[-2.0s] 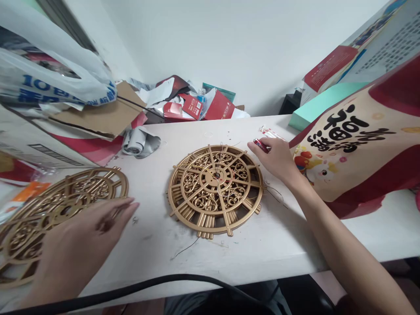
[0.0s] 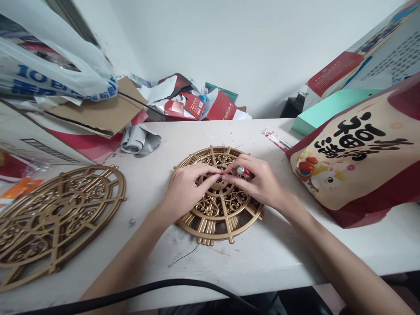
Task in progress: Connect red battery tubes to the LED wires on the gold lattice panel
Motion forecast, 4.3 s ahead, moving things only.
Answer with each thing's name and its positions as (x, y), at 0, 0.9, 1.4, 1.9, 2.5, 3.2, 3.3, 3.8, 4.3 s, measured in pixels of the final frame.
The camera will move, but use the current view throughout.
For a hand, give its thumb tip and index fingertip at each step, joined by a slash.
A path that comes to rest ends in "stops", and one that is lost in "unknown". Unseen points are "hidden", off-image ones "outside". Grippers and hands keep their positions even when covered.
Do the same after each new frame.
red battery tubes: (241, 173) (238, 156) (233, 164) (226, 165) (223, 167) (225, 169) (223, 169) (219, 168) (216, 163)
left hand: (218, 176)/(222, 175) (207, 162)/(208, 162) (208, 162)/(209, 162) (216, 169)/(215, 164) (217, 170)/(217, 167) (219, 170)/(218, 166) (220, 171)/(218, 168) (212, 166)/(208, 165) (199, 158)/(196, 159)
right hand: (225, 180)/(226, 177) (234, 164)/(231, 163) (229, 171)/(234, 178) (228, 171)/(220, 168) (226, 175)/(217, 165) (226, 175)/(222, 165) (226, 176)/(222, 167) (227, 171)/(226, 168) (230, 191)/(233, 190)

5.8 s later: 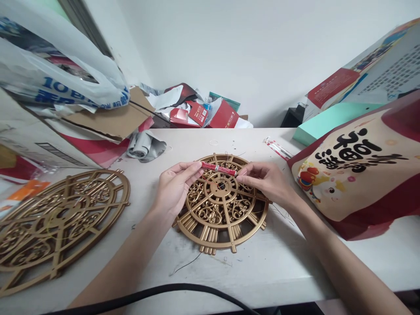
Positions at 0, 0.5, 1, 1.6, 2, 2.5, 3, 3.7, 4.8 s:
right hand: (238, 178)/(240, 180) (237, 176)/(239, 179) (234, 176)/(238, 174) (231, 178)/(238, 174) (233, 177)/(237, 173) (234, 177)/(234, 173) stops

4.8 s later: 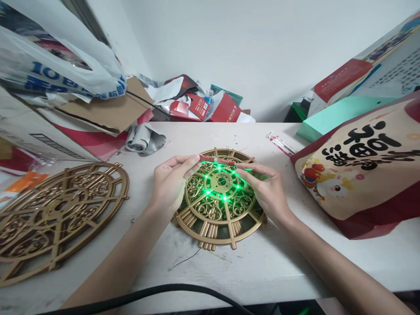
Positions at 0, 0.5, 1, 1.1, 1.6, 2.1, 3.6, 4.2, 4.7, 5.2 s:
red battery tubes: (217, 159) (217, 160) (224, 166) (225, 166) (250, 145) (249, 146) stops
left hand: (199, 158)/(196, 160) (200, 158)/(196, 160) (206, 160)/(203, 161) (208, 160)/(204, 159) (207, 169)/(213, 163) (201, 168)/(205, 171) (206, 170)/(210, 172) (207, 169)/(209, 171) (207, 168)/(209, 172) (210, 169)/(212, 169)
right hand: (238, 172)/(234, 168) (236, 170)/(235, 169) (232, 174)/(228, 166) (234, 173)/(229, 167) (261, 150)/(255, 162) (259, 151)/(252, 160) (258, 151)/(252, 164) (258, 152)/(251, 163) (258, 152)/(251, 163) (256, 153)/(250, 159)

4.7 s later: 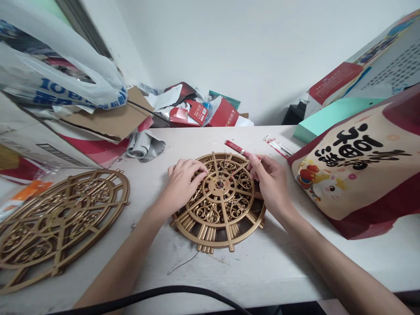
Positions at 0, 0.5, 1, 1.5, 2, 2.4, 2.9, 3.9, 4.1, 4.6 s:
red battery tubes: (242, 151) (241, 152) (241, 154) (247, 159) (247, 160) (239, 165) (237, 169) (239, 174) (238, 174) (235, 176)
left hand: (205, 172)/(207, 176) (207, 173)/(209, 173) (202, 176)/(204, 171) (197, 162)/(206, 169) (188, 155)/(199, 161) (196, 162)/(198, 152) (195, 162)/(198, 161) (200, 165)/(198, 163) (203, 166)/(201, 165) (203, 166)/(202, 163)
right hand: (252, 155)/(247, 166) (251, 156)/(245, 162) (249, 160)/(246, 159) (252, 158)/(249, 156) (246, 167)/(241, 153) (239, 172)/(233, 158) (234, 174)/(234, 170) (232, 177)/(231, 179) (232, 177)/(230, 179) (230, 180)/(229, 178)

